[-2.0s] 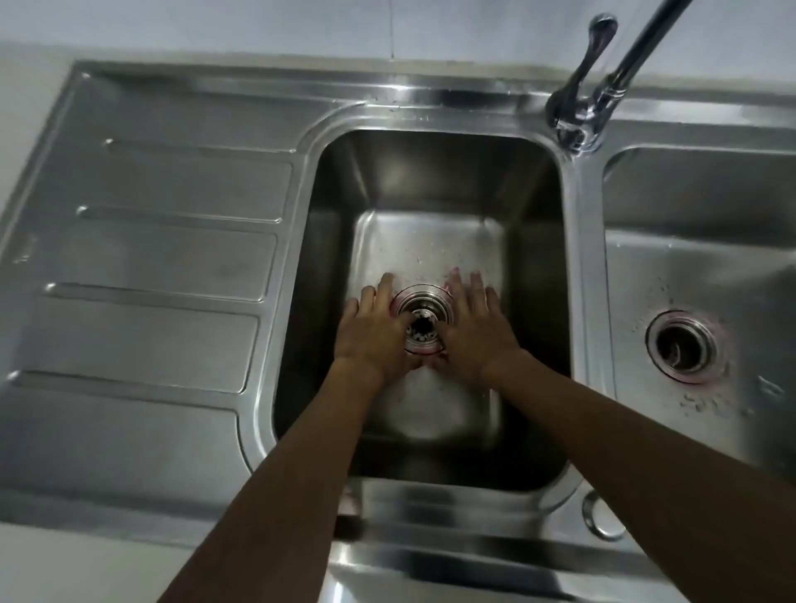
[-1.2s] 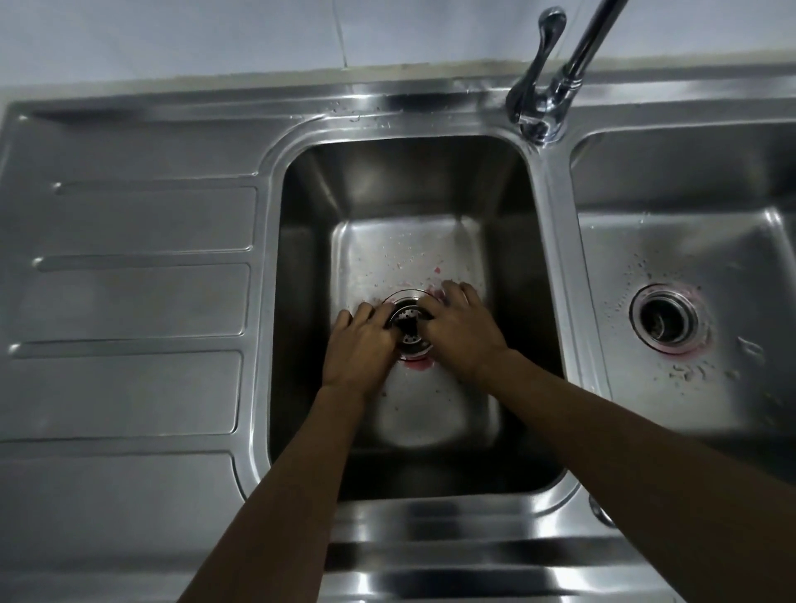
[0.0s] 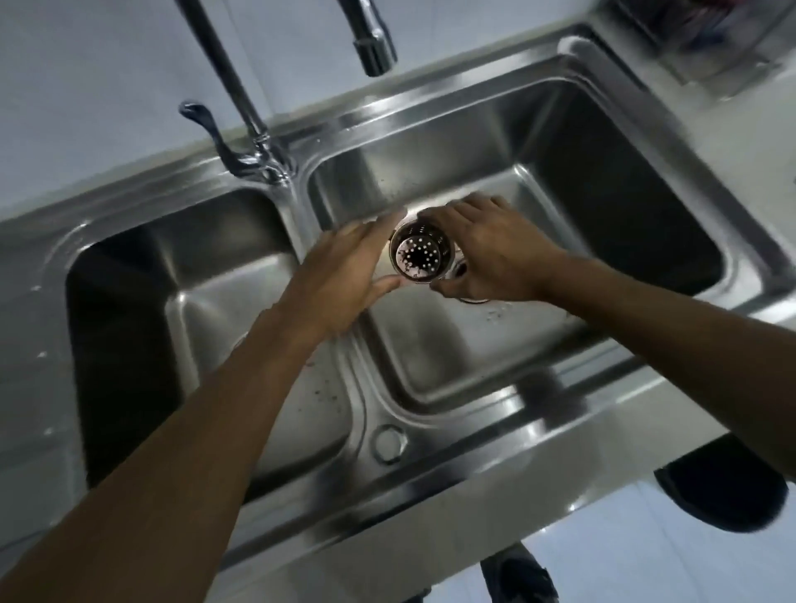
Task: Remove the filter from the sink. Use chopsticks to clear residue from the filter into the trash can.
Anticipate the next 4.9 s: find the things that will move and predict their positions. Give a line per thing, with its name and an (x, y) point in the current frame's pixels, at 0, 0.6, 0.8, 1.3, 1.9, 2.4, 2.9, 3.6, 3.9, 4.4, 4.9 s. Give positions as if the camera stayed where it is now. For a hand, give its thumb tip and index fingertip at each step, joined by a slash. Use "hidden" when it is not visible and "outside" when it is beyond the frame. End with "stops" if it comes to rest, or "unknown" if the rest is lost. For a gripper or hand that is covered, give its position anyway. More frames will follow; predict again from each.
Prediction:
perforated metal sink filter cup: (420, 251) (533, 287) stops
perforated metal sink filter cup: (473, 274) (473, 274) (473, 274) (473, 274) (473, 274) (474, 268) (481, 311) stops
red chopstick: hidden hidden hidden hidden hidden hidden hidden hidden hidden outside (770, 40)
left hand: (403, 284)/(401, 214) (524, 301)/(523, 266) (525, 300)/(518, 264) (478, 289)/(465, 263) (475, 297)/(463, 276) (470, 286)/(465, 274) (481, 319)/(473, 282) (480, 327)/(469, 289) (495, 315)/(472, 260) (746, 162)/(719, 90) (746, 142)/(696, 91)
right hand: (431, 288)/(426, 216) (538, 303)/(540, 263) (540, 305)/(535, 260) (499, 259)/(483, 254) (489, 262)/(474, 247) (500, 279)/(490, 263) (504, 317)/(479, 279) (505, 326)/(479, 281) (521, 285)/(510, 243) (776, 97)/(791, 57) (754, 76)/(767, 21)

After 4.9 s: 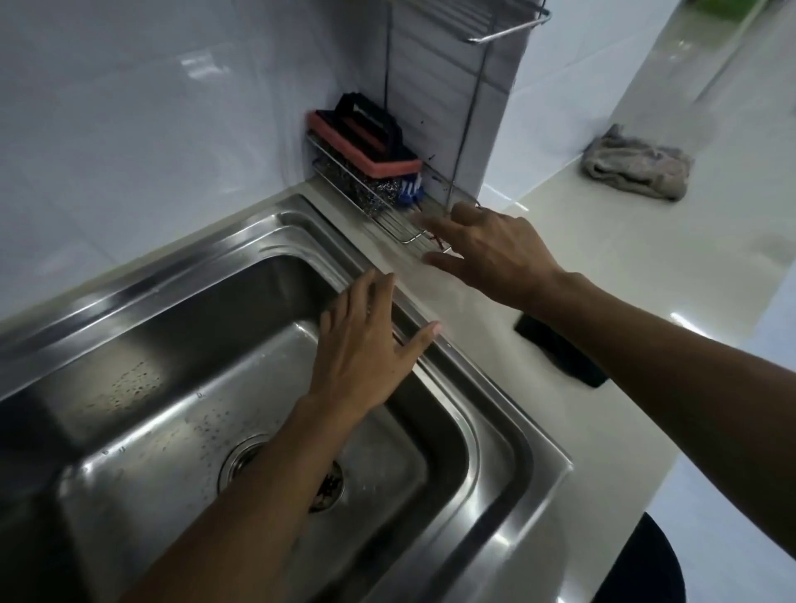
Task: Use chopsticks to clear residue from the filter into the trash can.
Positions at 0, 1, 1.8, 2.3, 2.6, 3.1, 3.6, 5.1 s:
perforated metal sink filter cup: (253, 547) (253, 547) (253, 547) (262, 544) (240, 549) (189, 536) (263, 479) (665, 563)
red chopstick: (424, 224) hidden (268, 513) (280, 506) (271, 512) (258, 475) (316, 469) outside
left hand: (437, 322)/(391, 266) (231, 544)/(196, 473) (251, 576)/(220, 485) (270, 582)/(260, 496) (253, 581)/(233, 510) (221, 555)/(177, 479) (289, 514)/(229, 427) (677, 595)/(660, 525)
right hand: (425, 255)/(417, 206) (252, 501)/(223, 482) (319, 526)/(335, 495) (316, 501)/(317, 499) (303, 509)/(306, 501) (267, 501)/(283, 480) (320, 484)/(309, 473) (753, 602)/(743, 590)

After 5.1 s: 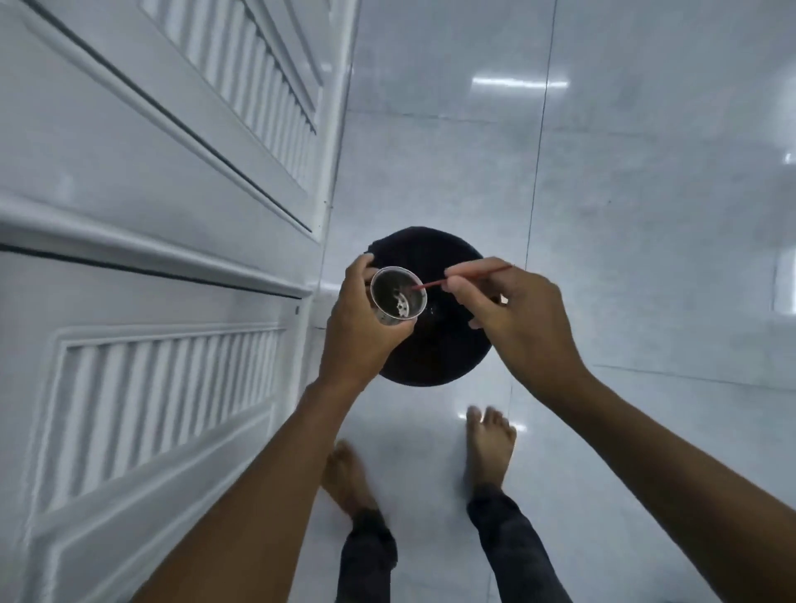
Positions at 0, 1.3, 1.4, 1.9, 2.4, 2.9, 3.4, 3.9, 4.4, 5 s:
perforated metal sink filter cup: (397, 295) (417, 316) (416, 316) (408, 318) (404, 321) (404, 322) (403, 322) (398, 325) (403, 325) (408, 319)
red chopstick: (450, 280) (445, 322) (443, 319) (432, 329) (449, 327) (443, 325) (432, 325) (454, 321) (440, 327) (432, 333)
left hand: (422, 318)/(374, 254) (424, 337)/(412, 294) (423, 336)/(407, 291) (421, 341)/(401, 289) (414, 343)/(404, 297) (412, 341)/(402, 296) (409, 345)/(401, 298) (408, 346)/(395, 301) (408, 349)/(399, 298) (414, 342)/(403, 288)
right hand: (455, 279)/(447, 271) (447, 322)/(445, 317) (450, 318)/(447, 313) (434, 328)/(432, 324) (452, 328)/(448, 322) (448, 323)/(443, 319) (436, 324)/(430, 320) (458, 320)/(455, 316) (449, 325)/(444, 320) (437, 329)/(433, 326)

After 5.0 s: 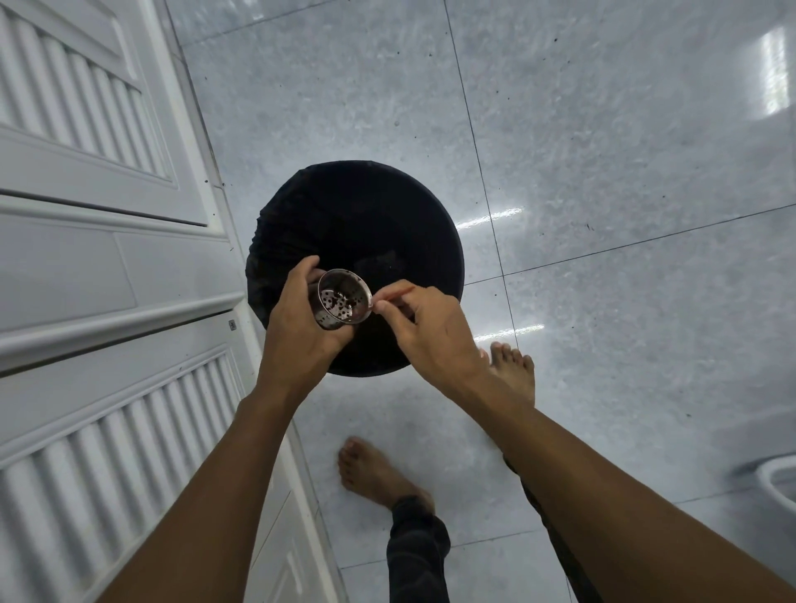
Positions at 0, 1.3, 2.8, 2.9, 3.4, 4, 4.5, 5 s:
perforated metal sink filter cup: (341, 298) (348, 316) (330, 306) (335, 305) (342, 314) (336, 314) (333, 312) (318, 296)
red chopstick: (376, 306) (380, 306) (384, 286) (368, 301) (376, 312) (372, 307) (400, 280) (432, 273)
left hand: (360, 323)/(319, 259) (361, 345)/(327, 273) (351, 331)/(314, 266) (360, 333)/(316, 263) (365, 341)/(319, 268) (355, 336)/(301, 265) (350, 334)/(296, 263) (352, 324)/(290, 265)
right hand: (379, 299)/(374, 295) (390, 305)/(385, 296) (387, 284)/(382, 279) (365, 302)/(361, 297) (383, 309)/(378, 298) (380, 304)/(373, 297) (405, 279)/(400, 273) (442, 280)/(431, 265)

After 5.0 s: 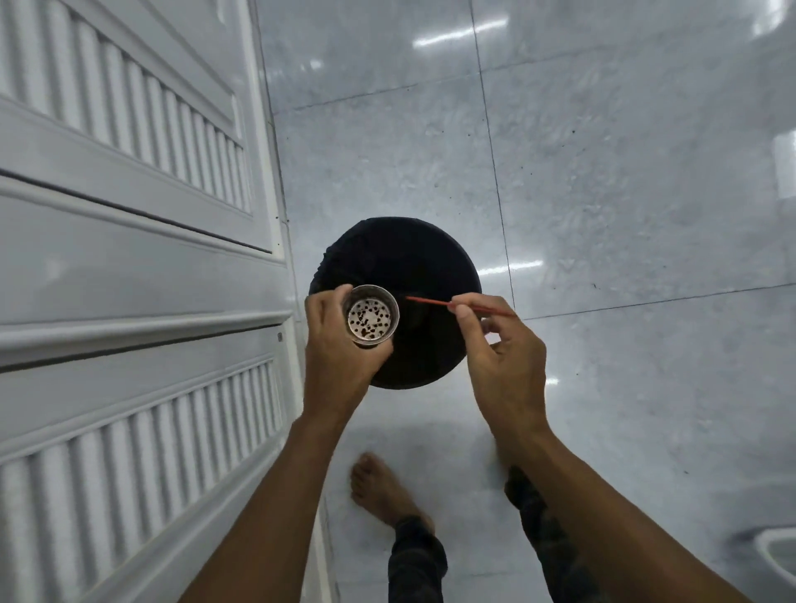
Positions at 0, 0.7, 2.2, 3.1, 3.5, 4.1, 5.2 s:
perforated metal sink filter cup: hidden outside outside outside hidden outside (389, 308)
perforated metal sink filter cup: (369, 315) hidden outside hidden hidden hidden hidden
red chopstick: (458, 305) hidden outside hidden hidden hidden (420, 307)

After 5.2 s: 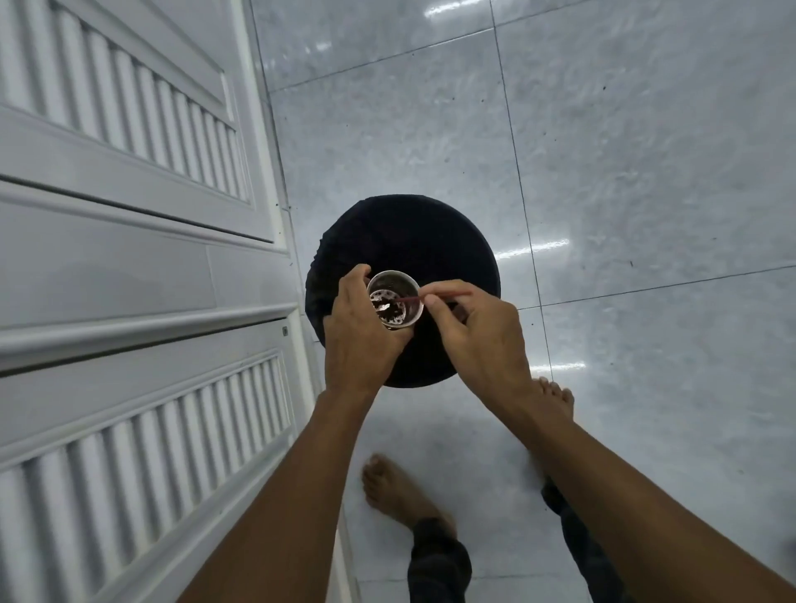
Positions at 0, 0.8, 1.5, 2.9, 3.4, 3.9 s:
perforated metal sink filter cup: (393, 300) (386, 307) (368, 306) (374, 311) (374, 318) (367, 316)
red chopstick: (427, 297) (425, 310) (399, 302) (400, 317) (399, 327) (400, 329)
left hand: (420, 318)/(368, 266) (403, 334)/(362, 276) (397, 326)/(348, 275) (396, 333)/(357, 286) (390, 345)/(361, 291) (384, 345)/(353, 293)
right hand: (430, 298)/(425, 289) (430, 310)/(426, 300) (402, 300)/(399, 292) (410, 323)/(406, 309) (412, 329)/(406, 319) (408, 332)/(403, 320)

